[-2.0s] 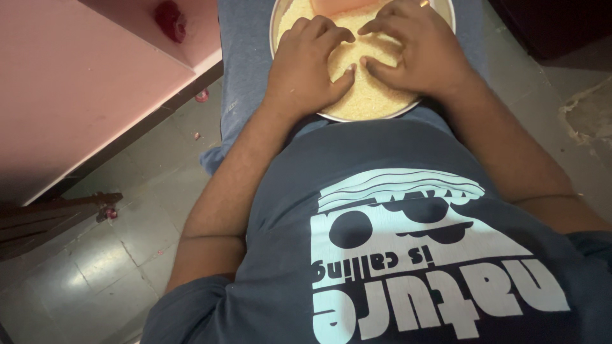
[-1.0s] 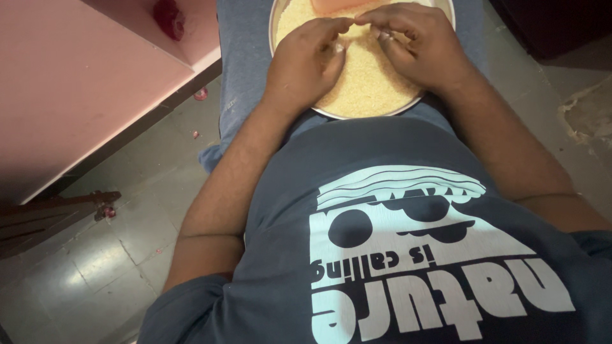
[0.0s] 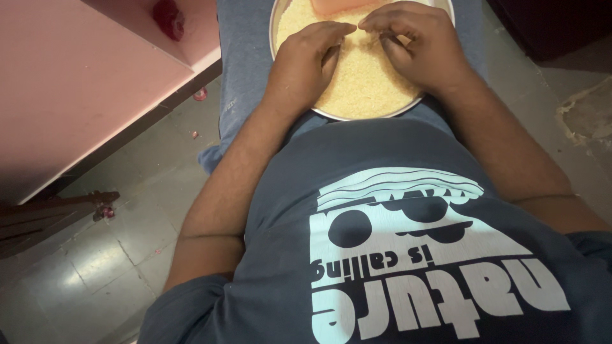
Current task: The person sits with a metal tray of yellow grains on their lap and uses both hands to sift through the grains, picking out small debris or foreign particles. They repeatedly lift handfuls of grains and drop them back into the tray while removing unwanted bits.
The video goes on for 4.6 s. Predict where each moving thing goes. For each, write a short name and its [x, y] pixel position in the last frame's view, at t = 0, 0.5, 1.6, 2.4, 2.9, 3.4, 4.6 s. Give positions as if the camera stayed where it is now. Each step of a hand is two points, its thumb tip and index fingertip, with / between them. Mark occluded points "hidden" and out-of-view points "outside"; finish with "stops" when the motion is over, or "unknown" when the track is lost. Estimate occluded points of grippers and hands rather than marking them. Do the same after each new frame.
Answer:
left hand: [341, 50]/[350, 26] [343, 78]/[343, 40] [339, 54]/[348, 21] [341, 63]/[349, 47] [337, 50]/[348, 32] [352, 64]/[349, 26] [349, 60]/[344, 26]
right hand: [383, 35]/[374, 30] [375, 66]/[383, 41] [381, 42]/[372, 15] [372, 58]/[363, 42] [392, 22]/[380, 17] [373, 42]/[391, 27] [367, 38]/[371, 32]

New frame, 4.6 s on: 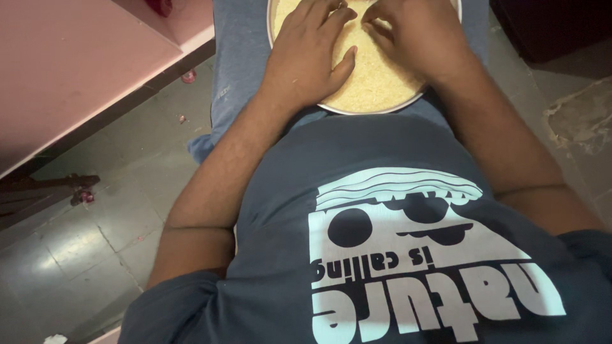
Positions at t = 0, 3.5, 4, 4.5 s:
right hand: [370, 29]/[375, 23] [410, 2]/[408, 2] [417, 32]/[417, 18] [404, 3]/outside

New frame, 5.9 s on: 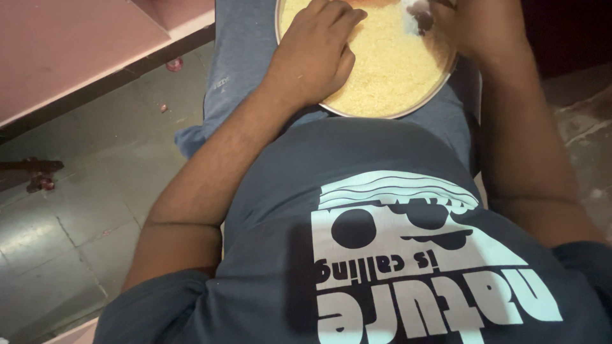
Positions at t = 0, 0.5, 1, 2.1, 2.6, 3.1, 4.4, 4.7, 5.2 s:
yellow grains: [382, 67] [382, 67] [369, 69] [376, 68] [376, 68] [376, 68] [367, 68] stops
right hand: [428, 9]/[440, 3] [411, 40]/[407, 29] [377, 40]/[359, 33] [397, 49]/[401, 38] unknown

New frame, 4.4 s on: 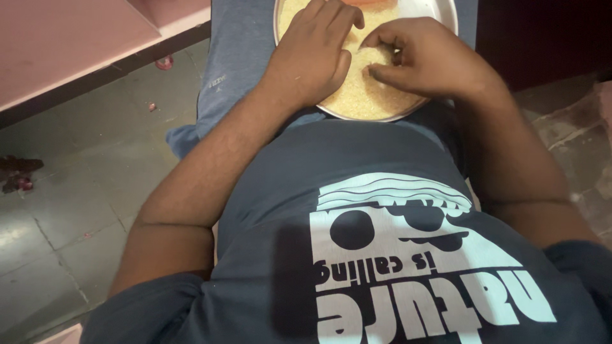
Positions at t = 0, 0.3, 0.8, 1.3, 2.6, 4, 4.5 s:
left hand: [340, 53]/[355, 25] [340, 51]/[354, 25] [340, 53]/[354, 27] [339, 50]/[351, 27] [328, 36]/[348, 17] [340, 45]/[349, 37] [342, 45]/[348, 40]
right hand: [370, 77]/[367, 49] [402, 50]/[385, 42] [409, 23]/[415, 5] [367, 43]/outside [388, 71]/[359, 59] unknown

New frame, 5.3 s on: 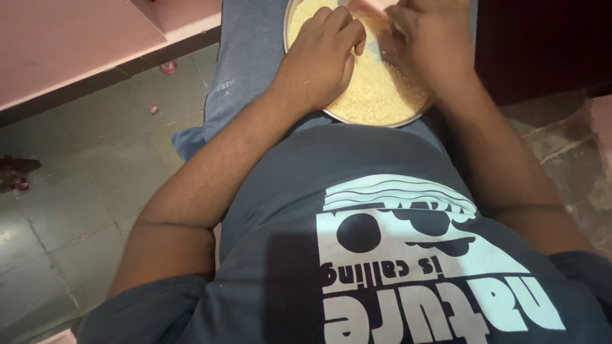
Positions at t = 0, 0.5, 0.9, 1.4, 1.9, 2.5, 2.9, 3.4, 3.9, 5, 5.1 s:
pink plastic container: [373, 10] [385, 9] [410, 9] [452, 11] stops
yellow grains: [371, 90] [371, 90] [371, 90] [364, 80] [371, 89] [375, 82] [375, 84] [380, 89] [372, 90] [375, 37] [375, 38]
left hand: [347, 52]/[354, 48] [349, 54]/[352, 51] [340, 53]/[349, 42] [329, 55]/[344, 21] [345, 63]/[355, 47] [341, 65]/[359, 37] [341, 63]/[361, 31] [364, 78]/[366, 43] [375, 84]/[367, 51] [388, 46]/[376, 22] [382, 50]/[374, 24]
right hand: [390, 34]/[391, 19] [421, 9]/[415, 3] unknown

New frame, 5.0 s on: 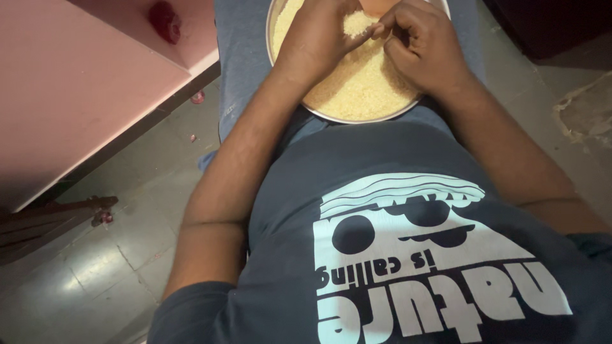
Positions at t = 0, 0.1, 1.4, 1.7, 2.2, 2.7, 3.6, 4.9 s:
yellow grains: [358, 25] [358, 25] hidden [334, 16] [356, 65] [360, 54] [352, 5] [354, 16]
right hand: [395, 33]/[384, 34] [396, 33]/[385, 32] [403, 29]/[388, 30] [398, 34]/[387, 30] [371, 67]/[359, 27] [366, 52]/[371, 36] [389, 28]/[386, 41] [394, 37]/[384, 41]

